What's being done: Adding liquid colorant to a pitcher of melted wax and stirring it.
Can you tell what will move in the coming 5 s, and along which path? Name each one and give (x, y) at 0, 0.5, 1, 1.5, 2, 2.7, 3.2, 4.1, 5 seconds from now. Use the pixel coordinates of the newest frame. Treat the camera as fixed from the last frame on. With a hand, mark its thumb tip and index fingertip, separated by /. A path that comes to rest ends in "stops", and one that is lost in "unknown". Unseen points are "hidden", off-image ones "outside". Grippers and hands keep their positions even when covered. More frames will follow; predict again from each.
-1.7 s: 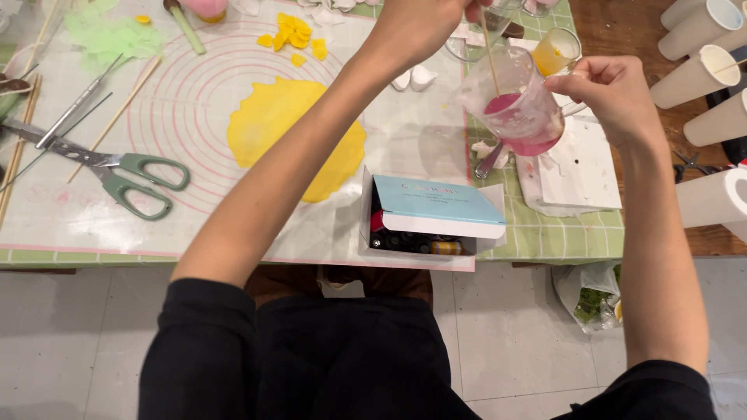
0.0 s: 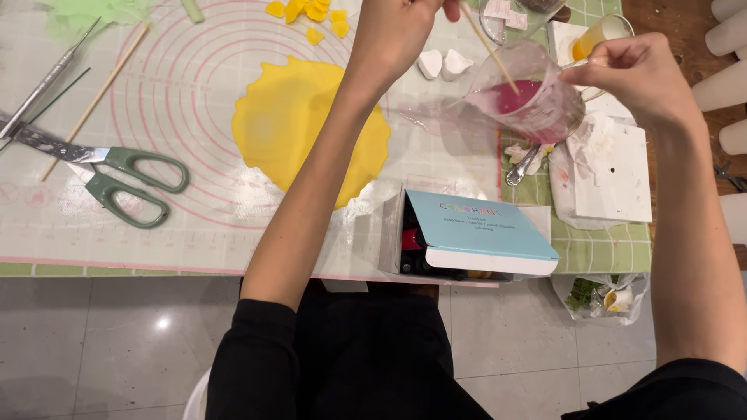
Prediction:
clear pitcher of pink wax: (528, 96) (577, 78) (661, 99) (685, 130) (674, 121) (669, 125) (664, 130) (665, 128) (670, 148)
wooden stirring stick: (490, 50) hidden hidden hidden hidden hidden hidden hidden outside
right hand: (582, 69)/(613, 84) (637, 71)/(653, 106) (713, 114)/(702, 154) (717, 151)/(703, 173) (696, 148)/(679, 169) (695, 148)/(677, 174) (693, 148)/(673, 171) (691, 149)/(668, 174) outside

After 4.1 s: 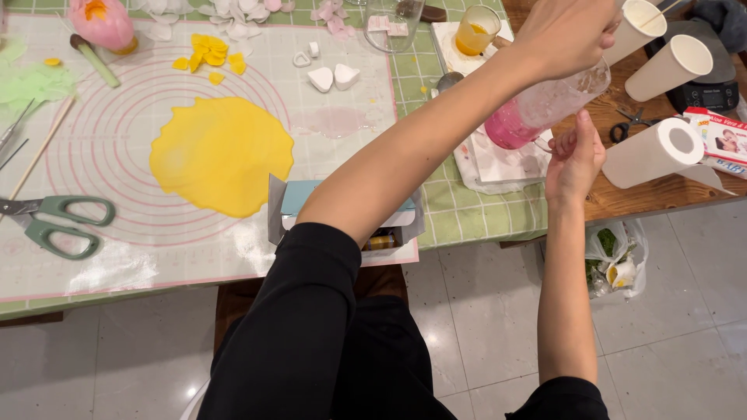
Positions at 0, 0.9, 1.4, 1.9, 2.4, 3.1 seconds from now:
clear pitcher of pink wax: (545, 103) (550, 119) stops
blue-lidded colorant box: (376, 224) (376, 224) (376, 224) (354, 246) (357, 256) (357, 259)
left hand: (608, 37)/(590, 36) (388, 167)/(393, 125) (274, 312)/(260, 226) (293, 288)/(246, 203) (295, 290)/(278, 232) (295, 325)/(284, 264)
right hand: (586, 115)/(578, 142) (637, 137)/(637, 131) (414, 266)/(421, 208) (390, 192)/(397, 174) (394, 218)/(387, 184) (413, 225)/(385, 218)

